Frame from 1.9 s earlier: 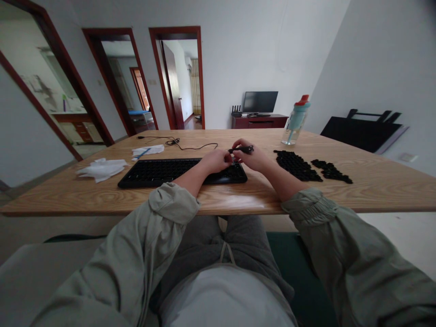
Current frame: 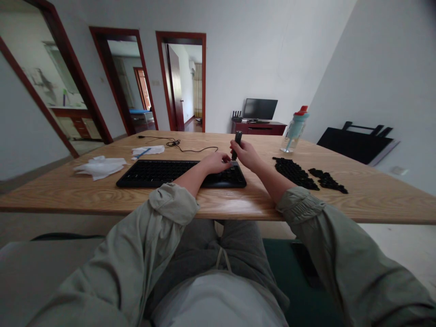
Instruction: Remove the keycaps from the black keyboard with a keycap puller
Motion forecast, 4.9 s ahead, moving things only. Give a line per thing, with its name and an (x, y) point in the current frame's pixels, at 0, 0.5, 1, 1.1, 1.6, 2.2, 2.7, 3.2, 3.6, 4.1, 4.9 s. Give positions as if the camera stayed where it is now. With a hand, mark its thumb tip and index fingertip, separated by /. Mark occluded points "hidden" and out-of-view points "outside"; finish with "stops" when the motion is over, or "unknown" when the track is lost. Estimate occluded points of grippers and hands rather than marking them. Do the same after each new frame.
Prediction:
black keycap puller: (236, 145) (233, 143) (238, 142) (240, 142) (240, 140) (258, 129) (247, 138) (250, 139) stops
left hand: (233, 165)/(230, 163) (236, 174)/(232, 168) (234, 174)/(234, 170) (234, 173)/(235, 169) (234, 171)/(233, 169) (230, 155)/(232, 154) (238, 155)/(234, 154) (239, 159)/(236, 157) stops
right hand: (229, 140)/(231, 149) (226, 132)/(229, 142) (232, 130)/(233, 140) (233, 130)/(234, 141) (235, 131)/(235, 141) (250, 120)/(243, 124) (251, 118)/(247, 132) (258, 122)/(251, 135) (258, 122)/(250, 135) stops

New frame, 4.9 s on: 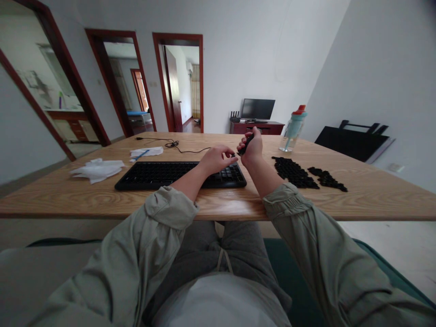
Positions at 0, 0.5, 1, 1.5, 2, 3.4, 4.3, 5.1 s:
black keycap puller: (247, 142) (247, 142) (245, 142) (248, 133) (243, 141) (353, 187) (245, 145) (247, 149)
small black keycap: (236, 154) (234, 155) (234, 156) (230, 146) (228, 144) (338, 190) (346, 190) (346, 190)
left hand: (237, 159)/(234, 157) (237, 159)/(234, 156) (237, 160)/(236, 155) (236, 149)/(229, 147) (232, 146)/(229, 146) (226, 148)/(227, 151) (229, 154)/(228, 157) (228, 167)/(229, 166)
right hand: (255, 125)/(248, 135) (255, 125)/(248, 135) (254, 125)/(248, 135) (236, 126)/(241, 132) (227, 147)/(234, 147) (340, 194)/(345, 192) (244, 132)/(249, 147) (246, 138)/(250, 149)

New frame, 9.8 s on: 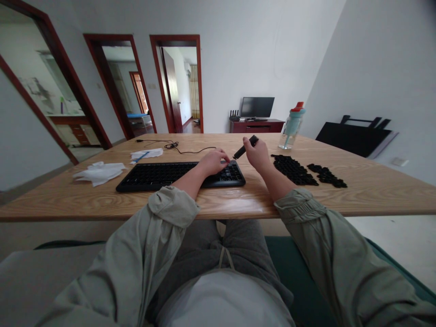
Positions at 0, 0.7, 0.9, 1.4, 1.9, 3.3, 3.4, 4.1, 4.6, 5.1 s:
right hand: (244, 137)/(248, 148) (243, 138)/(247, 149) (242, 140)/(247, 149) (243, 141)/(247, 149) (239, 145)/(244, 152) stops

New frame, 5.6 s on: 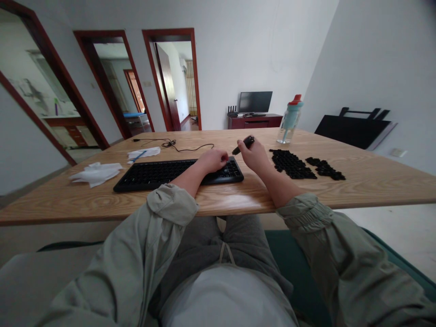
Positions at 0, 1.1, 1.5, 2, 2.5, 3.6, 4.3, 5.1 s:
right hand: (238, 140)/(243, 147) (235, 145)/(239, 149) (232, 148)/(236, 149) (239, 141)/(243, 148) (239, 147)/(242, 151) (232, 155)/(235, 156) (231, 154)/(233, 154) (227, 154)/(230, 153)

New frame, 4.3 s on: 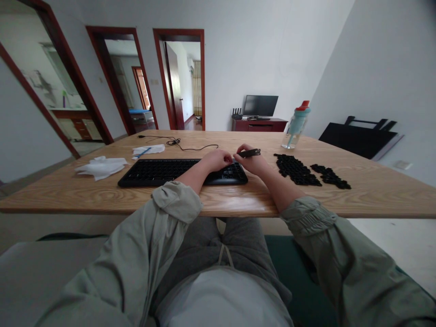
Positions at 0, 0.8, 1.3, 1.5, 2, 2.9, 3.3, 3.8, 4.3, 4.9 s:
black keycap puller: (248, 153) (247, 156) (248, 153) (247, 152) (246, 152) (238, 141) (235, 140) (237, 139) (239, 138) (252, 127)
left hand: (230, 163)/(231, 164) (231, 163)/(231, 164) (230, 163)/(231, 162) (231, 163)/(232, 163) (231, 162)/(231, 165) (230, 162)/(227, 162) (226, 161)/(224, 156) (237, 165)/(232, 163) (236, 165)/(231, 164) (234, 149)/(231, 151)
right hand: (236, 156)/(238, 156) (233, 156)/(235, 155) (234, 153)/(237, 152) (233, 151)/(237, 152) (235, 149)/(236, 154) (229, 133)/(233, 143) (224, 131)/(228, 140) unknown

